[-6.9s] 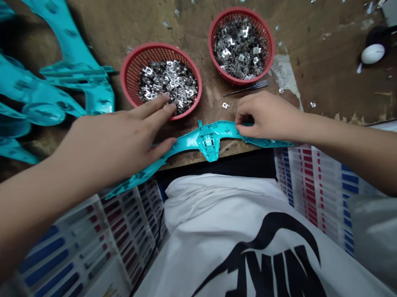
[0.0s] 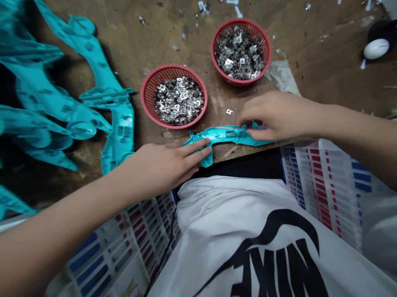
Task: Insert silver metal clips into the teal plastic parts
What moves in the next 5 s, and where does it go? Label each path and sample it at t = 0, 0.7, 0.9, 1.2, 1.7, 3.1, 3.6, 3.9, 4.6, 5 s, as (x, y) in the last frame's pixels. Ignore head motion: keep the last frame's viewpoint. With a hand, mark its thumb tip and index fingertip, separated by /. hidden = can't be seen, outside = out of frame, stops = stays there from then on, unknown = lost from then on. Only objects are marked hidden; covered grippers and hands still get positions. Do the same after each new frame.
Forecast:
small screwdriver with dark handle: (244, 129) (233, 134) (233, 133) (233, 132) (238, 134) (239, 129) (246, 112) (244, 113) (244, 119) (245, 122)
right hand: (246, 126)/(238, 127) (242, 134)/(235, 132) (243, 133)/(236, 132) (243, 133)/(232, 132) (245, 130)/(246, 134) (247, 127)/(247, 130) (237, 124)/(236, 126) (234, 127)/(232, 129) (230, 134)/(227, 132) (231, 133)/(226, 133)

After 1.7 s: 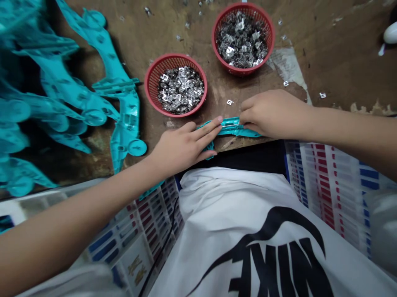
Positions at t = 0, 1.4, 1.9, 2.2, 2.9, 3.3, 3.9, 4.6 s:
small screwdriver with dark handle: (238, 125) (239, 121) (244, 100) (242, 101) (242, 108) (243, 111) (240, 118) (243, 99)
left hand: (214, 149)/(220, 127) (213, 146)/(220, 118) (210, 155)/(215, 146) (189, 155)/(215, 149) (184, 159)/(215, 149) stops
right hand: (245, 121)/(247, 126) (247, 118)/(248, 122) (235, 113)/(235, 115) (232, 116)/(231, 119) (227, 123)/(227, 122) (229, 122)/(226, 123) (230, 124)/(228, 127) (229, 113)/(228, 115)

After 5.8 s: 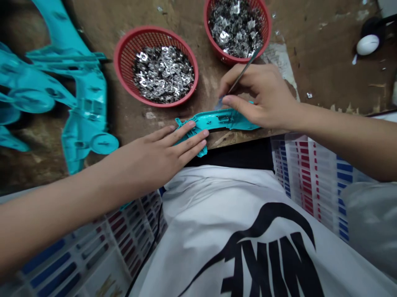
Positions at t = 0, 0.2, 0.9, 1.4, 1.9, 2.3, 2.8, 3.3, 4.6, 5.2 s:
small screwdriver with dark handle: (236, 83) (231, 94) (229, 98) (229, 111) (230, 89) (231, 104) (233, 111) hidden (243, 125) (245, 123)
left hand: (170, 155)/(206, 147) (172, 155)/(207, 148) (177, 157)/(208, 146) (176, 158)/(209, 148) (198, 169)/(222, 144) (194, 163)/(226, 150) (194, 161)/(229, 151) (196, 160)/(226, 151) (193, 163)/(220, 161) (195, 168)/(218, 163)
right hand: (218, 101)/(216, 103) (218, 108)/(215, 108) (218, 110)/(214, 113) (216, 116)/(212, 118) (226, 109)/(222, 114) (214, 123)/(214, 131) (217, 128)/(214, 137) (221, 111)/(219, 128) (235, 117)/(247, 126) (237, 118)/(249, 128)

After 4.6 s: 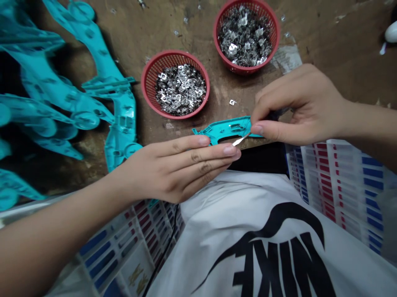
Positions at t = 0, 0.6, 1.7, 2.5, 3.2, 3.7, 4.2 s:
small screwdriver with dark handle: (253, 133) (254, 131) (256, 138) (259, 143) (256, 150) (255, 157) (255, 162)
left hand: (207, 169)/(231, 167) (208, 173)/(229, 169) (215, 183)/(233, 175) (211, 186)/(235, 184) (214, 190)/(235, 183) (217, 192)/(238, 187) (218, 193)/(236, 188)
right hand: (245, 126)/(257, 133) (246, 127)/(258, 135) (247, 137)/(255, 140) (251, 147)/(252, 145) (249, 152)/(249, 151) (249, 159)/(249, 159) (247, 164)/(255, 163)

